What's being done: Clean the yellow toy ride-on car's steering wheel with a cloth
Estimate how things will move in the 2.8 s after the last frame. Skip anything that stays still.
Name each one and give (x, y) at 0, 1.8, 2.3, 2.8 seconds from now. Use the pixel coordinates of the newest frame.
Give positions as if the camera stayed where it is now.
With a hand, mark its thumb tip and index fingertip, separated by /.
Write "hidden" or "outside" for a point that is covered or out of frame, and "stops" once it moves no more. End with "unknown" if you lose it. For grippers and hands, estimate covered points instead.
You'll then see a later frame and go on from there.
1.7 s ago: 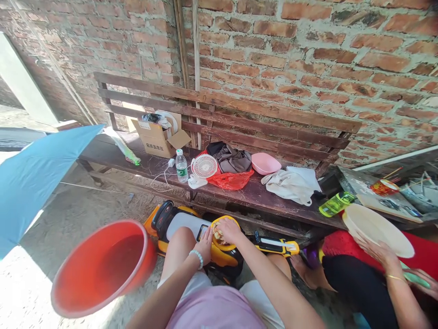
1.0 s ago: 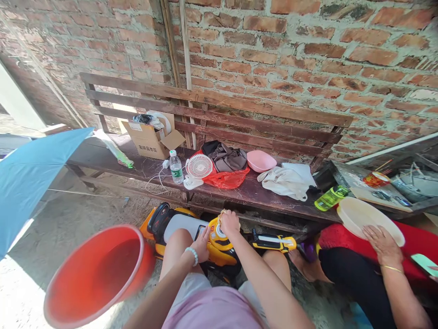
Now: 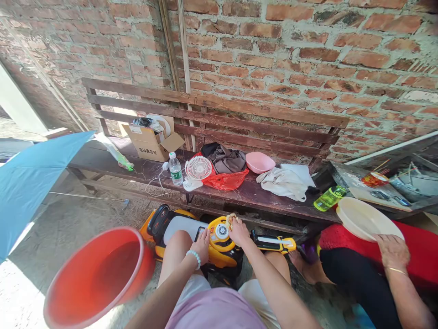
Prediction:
crumpled yellowish patterned cloth: (231, 220) hidden (239, 259) hidden
left hand: (213, 249)/(212, 226) (203, 252)/(214, 231) (202, 254)/(213, 231) unknown

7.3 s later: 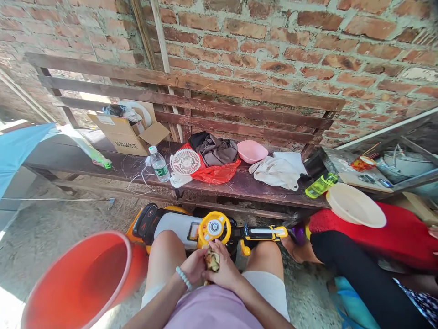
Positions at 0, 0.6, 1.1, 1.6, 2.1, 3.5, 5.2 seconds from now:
crumpled yellowish patterned cloth: (213, 261) (240, 218) (239, 239) (237, 219) (249, 220) (228, 216) (219, 211)
left hand: (212, 249)/(216, 249) (208, 227)/(203, 216) (207, 226)/(204, 217) (207, 225)/(204, 217) (206, 225)/(204, 217) (206, 226)/(204, 218) (216, 231)/(216, 219)
right hand: (207, 271)/(210, 239) (240, 212)/(246, 195) (234, 234)/(230, 230) (239, 213)/(238, 207) (255, 226)/(253, 222) (228, 225)/(226, 221) (219, 220)/(220, 217)

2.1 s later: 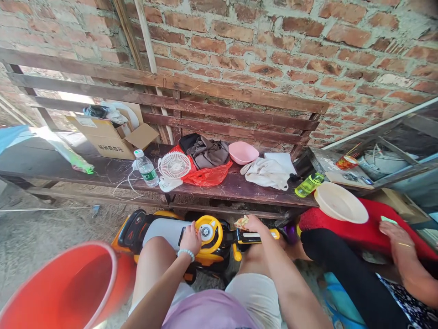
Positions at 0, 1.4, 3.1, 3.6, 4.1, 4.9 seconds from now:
crumpled yellowish patterned cloth: (242, 222) (221, 219) (211, 215) (219, 219) (218, 231) (215, 255)
left hand: (198, 230)/(195, 221) (197, 231)/(196, 223) (208, 235)/(208, 223) (208, 234)/(208, 223) (208, 234)/(209, 223) (190, 244)/(190, 232)
right hand: (247, 228)/(245, 224) (221, 228)/(219, 224) (211, 223)/(212, 221) (220, 224)/(220, 221) unknown

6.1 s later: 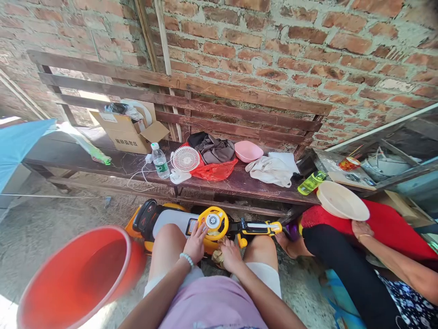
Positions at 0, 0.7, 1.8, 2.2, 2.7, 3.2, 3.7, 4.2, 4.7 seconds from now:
crumpled yellowish patterned cloth: (218, 258) (213, 214) (205, 218) (202, 219) (216, 217) (220, 242) (208, 212) (200, 233) (216, 239)
left hand: (199, 244)/(208, 228) (199, 249)/(208, 229) (200, 248)/(208, 228) (200, 250)/(206, 230) (201, 251)/(207, 228) (198, 250)/(208, 228) (196, 247)/(199, 225) (192, 241)/(193, 229) (196, 244)/(199, 222)
right hand: (223, 252)/(218, 246) (216, 220)/(213, 206) unknown

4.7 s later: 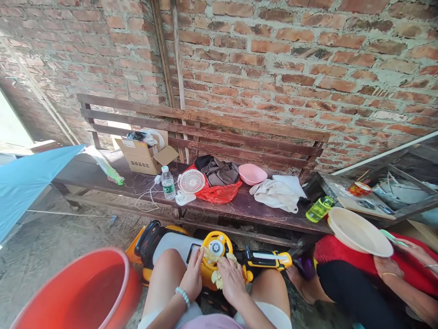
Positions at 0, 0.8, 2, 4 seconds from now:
crumpled yellowish patterned cloth: (219, 270) (212, 237) (214, 252) hidden
left hand: (197, 274)/(202, 248) (197, 281)/(204, 251) (196, 279)/(204, 250) (201, 293)/(210, 263)
right hand: (225, 274)/(215, 263) (216, 243)/(216, 231) (220, 260)/(214, 242) unknown

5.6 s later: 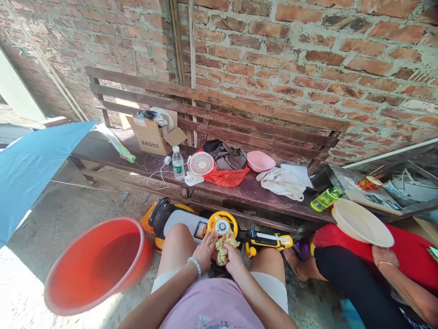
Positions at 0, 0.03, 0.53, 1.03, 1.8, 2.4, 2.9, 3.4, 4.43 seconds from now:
crumpled yellowish patterned cloth: (225, 247) (226, 247) (231, 242) (230, 219) (234, 222) (221, 232) (207, 243) (217, 234) (207, 229)
left hand: (208, 261)/(217, 236) (208, 261)/(217, 236) (207, 256)/(215, 233) (209, 259)/(215, 235) (205, 258)/(213, 235) (206, 257)/(214, 236) (209, 235)/(212, 235) (215, 243)/(214, 225) (207, 230)/(206, 222)
right hand: (222, 242)/(223, 242) (224, 241)/(225, 242) (229, 238)/(230, 236) (231, 223)/(231, 216) (233, 226)/(235, 223) unknown

